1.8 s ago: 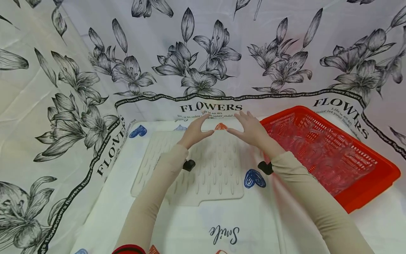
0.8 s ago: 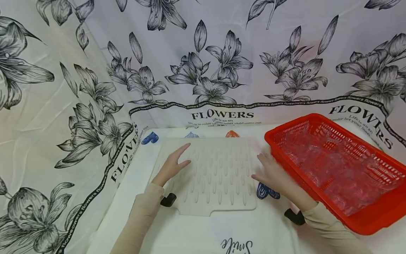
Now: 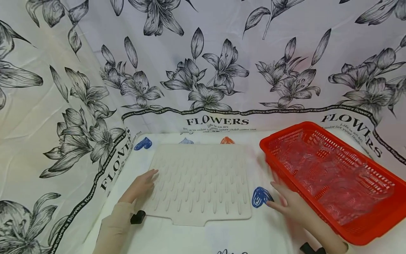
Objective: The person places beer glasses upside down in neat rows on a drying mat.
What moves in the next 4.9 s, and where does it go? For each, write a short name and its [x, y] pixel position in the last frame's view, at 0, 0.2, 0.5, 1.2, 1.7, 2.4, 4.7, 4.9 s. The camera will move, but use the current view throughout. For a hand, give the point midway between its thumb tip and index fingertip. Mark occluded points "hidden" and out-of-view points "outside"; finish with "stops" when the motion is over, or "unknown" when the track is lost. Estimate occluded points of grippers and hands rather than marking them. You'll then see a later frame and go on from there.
clear beer mug with handle: [341, 195] [341, 195] [341, 195] [341, 195] [341, 195] [340, 196] [346, 190] [345, 184]
right hand: [265, 194] [265, 198] [267, 203] [332, 183] [353, 191] [348, 197] [363, 170] [359, 164]

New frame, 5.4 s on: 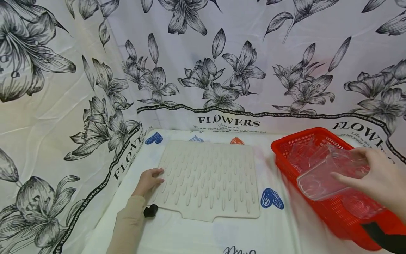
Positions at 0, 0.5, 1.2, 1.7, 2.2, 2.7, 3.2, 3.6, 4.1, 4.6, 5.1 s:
clear beer mug with handle: [330, 174] [303, 178] [266, 189] [252, 188] [245, 186] [244, 183] [241, 181] [240, 181] [238, 181] [235, 181] [232, 181]
left hand: [158, 176] [157, 176] [158, 176] [157, 176] [157, 176] [160, 167] [199, 178] [218, 187] [219, 187] [213, 183] [212, 175]
right hand: [340, 165] [309, 172] [275, 183] [265, 183] [260, 182] [259, 180] [256, 179] [255, 178] [254, 179] [249, 183] [242, 192]

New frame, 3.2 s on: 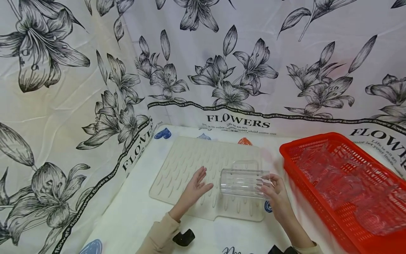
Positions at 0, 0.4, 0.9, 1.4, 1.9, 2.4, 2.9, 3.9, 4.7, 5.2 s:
clear beer mug with handle: [245, 183] [244, 183] [242, 183] [239, 182] [236, 182] [237, 183] [238, 188] [211, 171] [185, 143] [180, 137]
left hand: [203, 176] [221, 186] [222, 187] [217, 182] [216, 174] [227, 173] [233, 179] [203, 161] [178, 133] [174, 128]
right hand: [261, 181] [260, 181] [258, 181] [253, 185] [245, 194] [237, 199] [236, 199] [248, 197] [261, 201] [260, 202]

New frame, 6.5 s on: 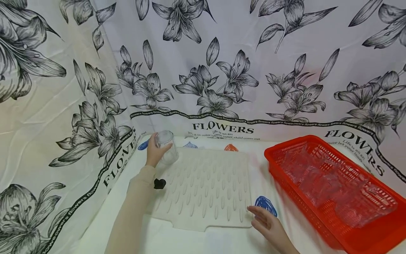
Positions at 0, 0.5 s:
right hand: [246, 215] [257, 209]

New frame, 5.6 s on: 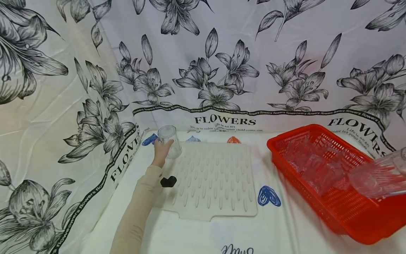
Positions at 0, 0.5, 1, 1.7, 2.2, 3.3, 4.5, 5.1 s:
clear beer mug with handle: hidden hidden hidden [289, 187] [271, 191] [243, 191] [235, 186] [234, 184]
left hand: [158, 139] [157, 143] [159, 140] [184, 161] [203, 178] [231, 206] [213, 189] [213, 180]

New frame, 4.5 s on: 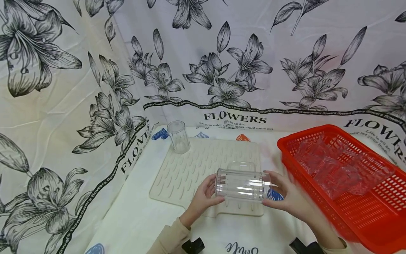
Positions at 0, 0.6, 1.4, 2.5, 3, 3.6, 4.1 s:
clear beer mug with handle: [242, 185] [242, 184] [239, 187] [235, 184] [225, 158] [217, 140] [213, 138]
left hand: [219, 187] [219, 178] [226, 178] [229, 172] [220, 146] [212, 128] [208, 127]
right hand: [258, 187] [255, 191] [240, 200] [242, 199] [255, 202] [262, 203] [267, 207]

